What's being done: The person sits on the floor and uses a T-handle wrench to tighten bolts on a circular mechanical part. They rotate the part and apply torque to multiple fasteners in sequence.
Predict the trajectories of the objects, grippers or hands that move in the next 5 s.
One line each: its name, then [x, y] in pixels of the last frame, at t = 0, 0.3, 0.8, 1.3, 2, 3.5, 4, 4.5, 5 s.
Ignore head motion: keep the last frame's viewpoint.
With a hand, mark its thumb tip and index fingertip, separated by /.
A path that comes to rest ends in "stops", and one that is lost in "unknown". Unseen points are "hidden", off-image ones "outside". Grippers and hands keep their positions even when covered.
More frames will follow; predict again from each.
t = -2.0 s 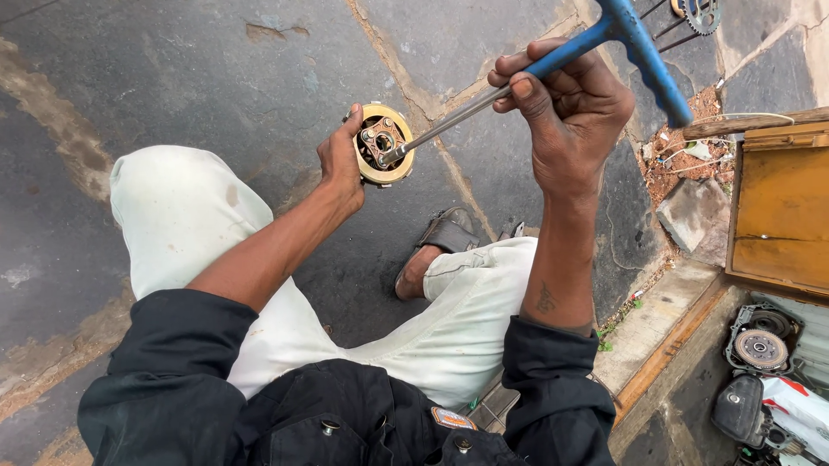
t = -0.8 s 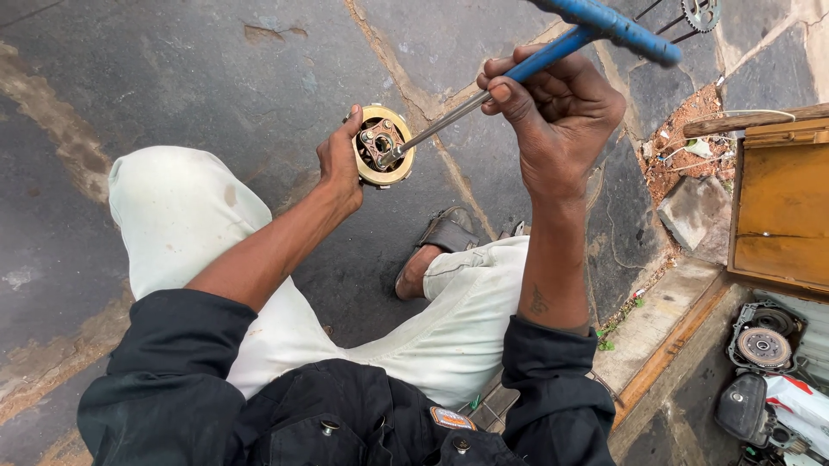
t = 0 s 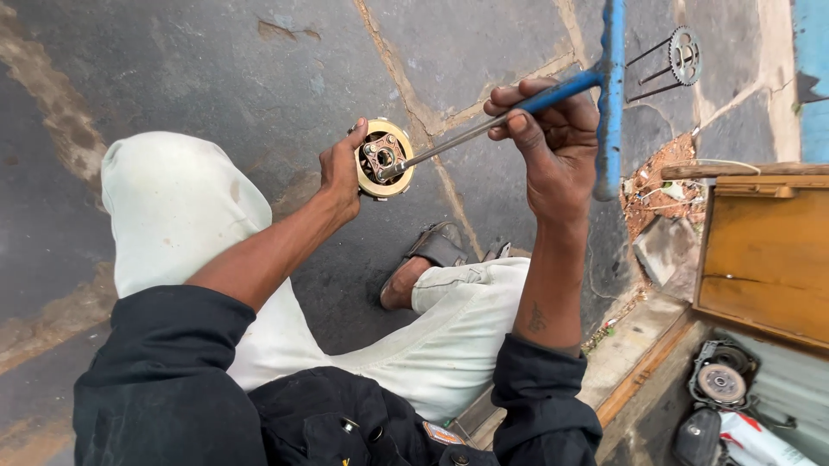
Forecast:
right hand: [515, 117]/[528, 82] [520, 119]/[529, 82] [535, 113]/[544, 73] [531, 117]/[542, 73] [530, 119]/[538, 76] [530, 107]/[545, 81] [527, 114]/[541, 86] [522, 111]/[537, 88] [522, 119]/[544, 80]

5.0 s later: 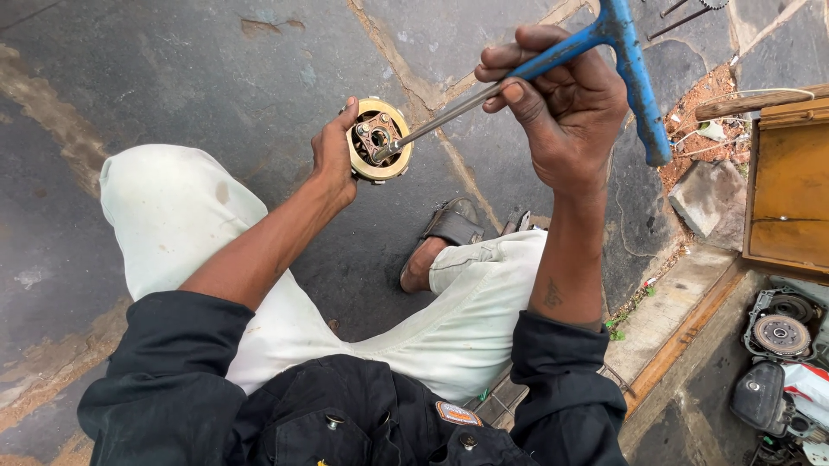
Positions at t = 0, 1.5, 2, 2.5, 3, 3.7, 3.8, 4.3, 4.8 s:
right hand: [507, 84]/[526, 36] [506, 75]/[531, 36] [515, 78]/[526, 42] [518, 84]/[525, 38] [514, 92]/[521, 44] [513, 97]/[519, 51] [509, 91]/[517, 51] [515, 98]/[521, 53] [512, 103]/[518, 57]

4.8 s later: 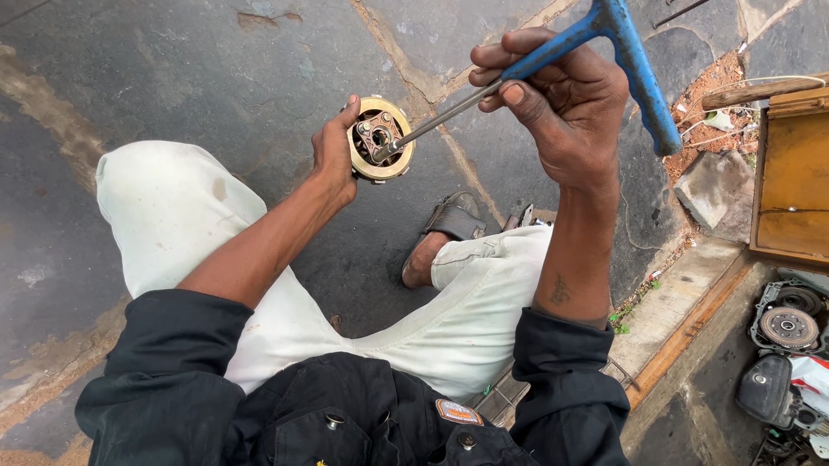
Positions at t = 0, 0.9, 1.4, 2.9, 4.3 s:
blue T-handle socket wrench: [517, 70] [499, 63] [514, 58] [502, 61] [512, 70]
right hand: [508, 92]/[513, 44] [486, 69]/[506, 32] [499, 66]/[510, 32] [495, 69]/[503, 26] [503, 78]/[508, 48]

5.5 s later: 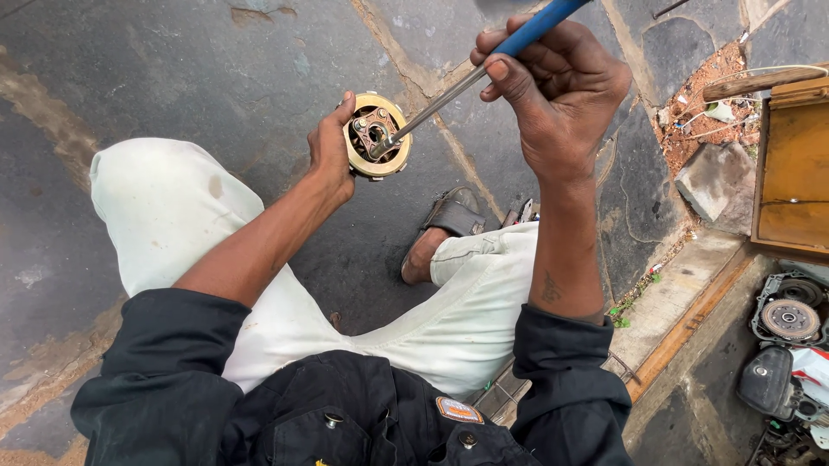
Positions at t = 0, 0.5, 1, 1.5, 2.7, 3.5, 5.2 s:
blue T-handle socket wrench: [501, 54] [508, 64] [510, 58] [514, 59] [505, 57] [507, 52] [653, 356]
right hand: [495, 65]/[514, 24] [490, 74]/[504, 42] [494, 71]/[507, 39] [496, 70]/[513, 39] [498, 69]/[510, 33] [496, 63]/[501, 32] outside

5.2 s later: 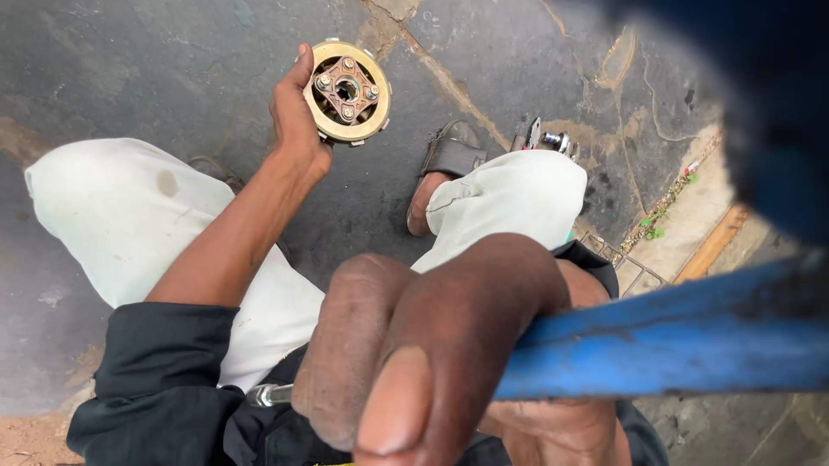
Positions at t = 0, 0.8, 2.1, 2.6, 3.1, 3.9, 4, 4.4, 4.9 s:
round brass-colored clutch assembly: [346, 91] [342, 101] [351, 108] stops
blue T-handle socket wrench: [635, 343] outside outside outside stops
left hand: [299, 48]/[332, 56] [296, 60]/[323, 68] [315, 71]/[335, 84] [316, 74]/[335, 86] stops

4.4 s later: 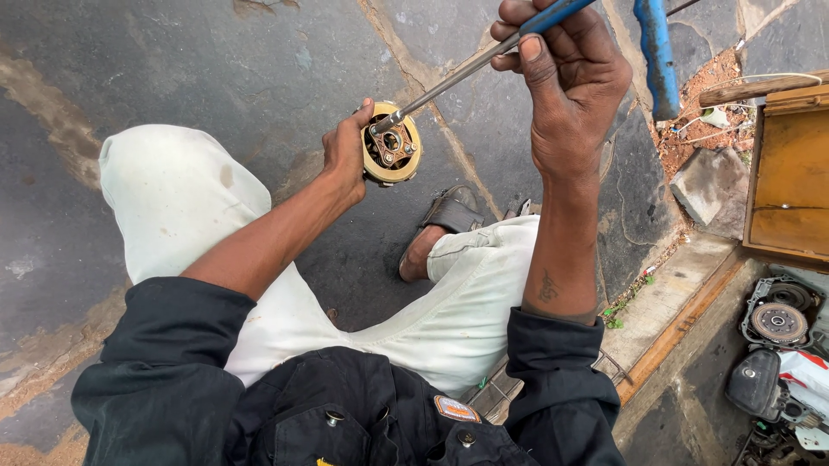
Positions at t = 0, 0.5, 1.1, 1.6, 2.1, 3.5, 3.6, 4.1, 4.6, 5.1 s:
left hand: [368, 106]/[384, 123] [367, 105]/[384, 122] [368, 106]/[385, 123] [369, 107]/[385, 124] [369, 107]/[386, 123] [372, 122]/[382, 129] stops

